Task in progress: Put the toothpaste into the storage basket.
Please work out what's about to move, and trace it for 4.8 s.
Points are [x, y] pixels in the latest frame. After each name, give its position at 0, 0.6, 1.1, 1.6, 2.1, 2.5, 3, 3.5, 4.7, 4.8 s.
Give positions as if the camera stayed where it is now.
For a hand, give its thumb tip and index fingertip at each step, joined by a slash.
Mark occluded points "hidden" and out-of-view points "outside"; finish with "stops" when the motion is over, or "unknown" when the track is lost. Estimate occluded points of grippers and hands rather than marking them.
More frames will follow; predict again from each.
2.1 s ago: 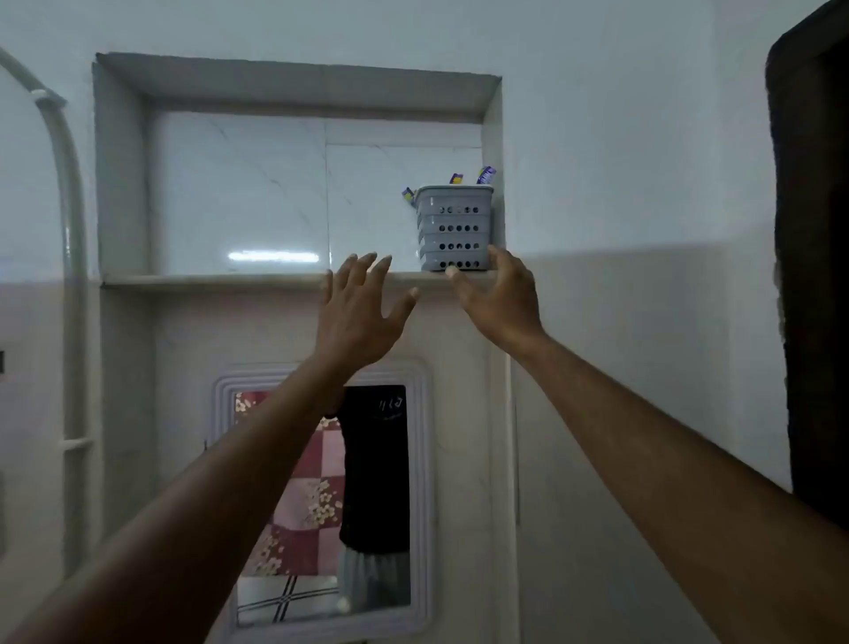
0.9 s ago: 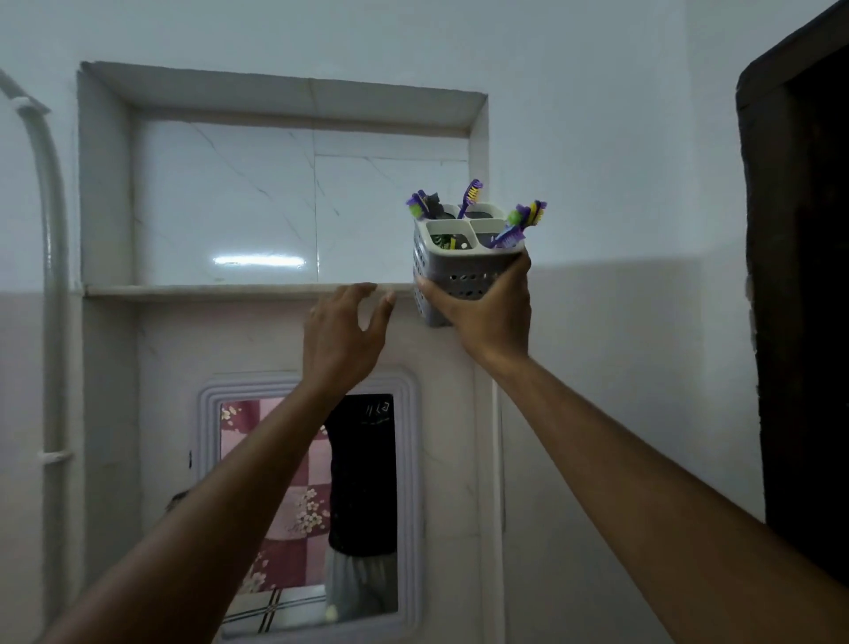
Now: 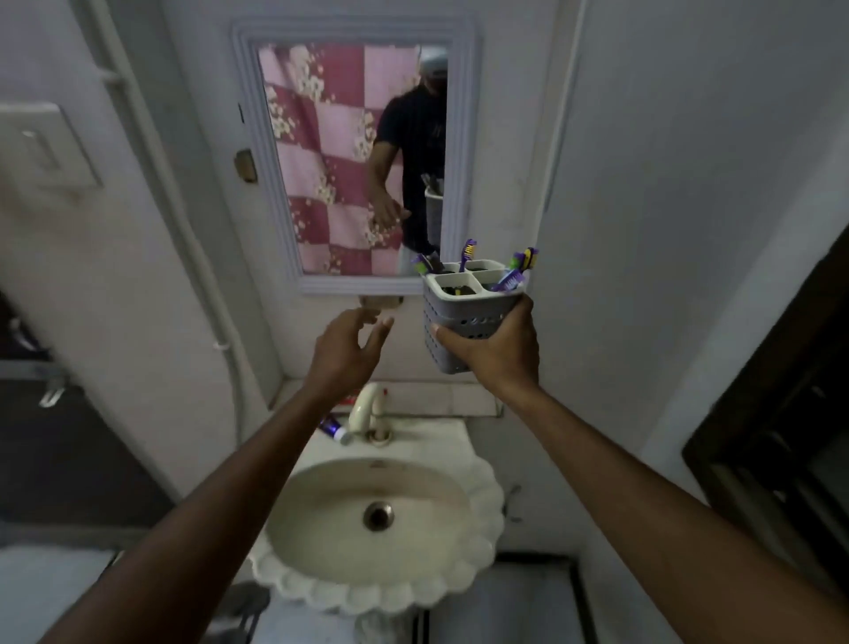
grey perforated basket with toothbrushes: [472, 315] [422, 399] [426, 410] [430, 413] [431, 415] [430, 410] [422, 410] [415, 402] [427, 417] [428, 419]
red and purple toothpaste tube with white cap: [329, 426] [326, 420] [317, 399] [414, 351] [440, 391] [439, 397] [437, 399] [432, 394] [438, 401] [439, 403]
orange-red toothpaste tube with red cap: [352, 398] [352, 398] [352, 398] [352, 398] [352, 398] [352, 398] [352, 398] [355, 391] [403, 390] [404, 397]
left hand: [390, 318]/[380, 317] [322, 441]/[331, 421] [325, 407]/[319, 398] [416, 370]/[412, 346] [426, 365]/[431, 356] [392, 353]/[391, 355] [346, 388]/[348, 389] [359, 400]/[354, 394] [401, 389]/[406, 385] [404, 391]/[409, 387]
right hand: [430, 329]/[500, 294] [399, 421]/[453, 401] [395, 437]/[453, 420] [399, 432]/[451, 423] [400, 428]/[452, 421] [401, 425]/[448, 418] [398, 427]/[438, 422] [394, 424]/[431, 409] [398, 441]/[448, 430] [399, 448]/[449, 434]

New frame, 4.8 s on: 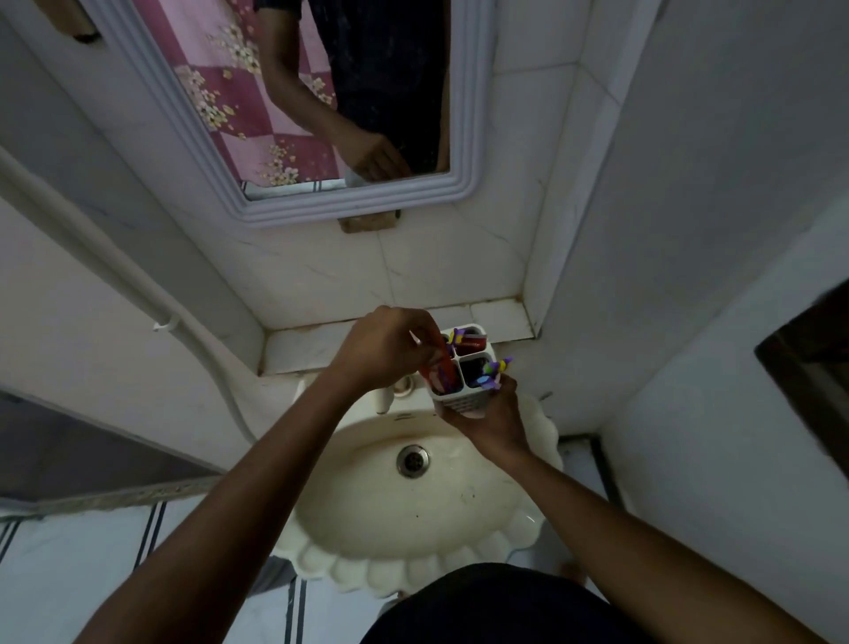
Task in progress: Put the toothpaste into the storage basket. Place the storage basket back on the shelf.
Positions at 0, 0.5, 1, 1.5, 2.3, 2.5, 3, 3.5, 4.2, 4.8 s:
grey perforated basket with toothbrushes: [462, 368] [462, 368] [460, 365] [451, 364] [509, 256] [607, 140] hidden hidden hidden hidden
red and purple toothpaste tube with white cap: [471, 344] [473, 344] [474, 343] [469, 340] [532, 145] outside hidden hidden hidden hidden
orange-red toothpaste tube with red cap: [439, 368] [444, 368] [445, 365] [428, 358] [488, 157] hidden hidden hidden hidden hidden
left hand: [433, 350]/[437, 342] [440, 351]/[436, 349] [431, 347]/[427, 346] [402, 332]/[400, 333] [403, 216]/[382, 195] [410, 92]/[376, 48] unknown
right hand: [433, 409]/[486, 373] [423, 402]/[494, 357] [420, 401]/[493, 357] [408, 387]/[484, 356] [444, 236]/[562, 163] [517, 48]/outside unknown

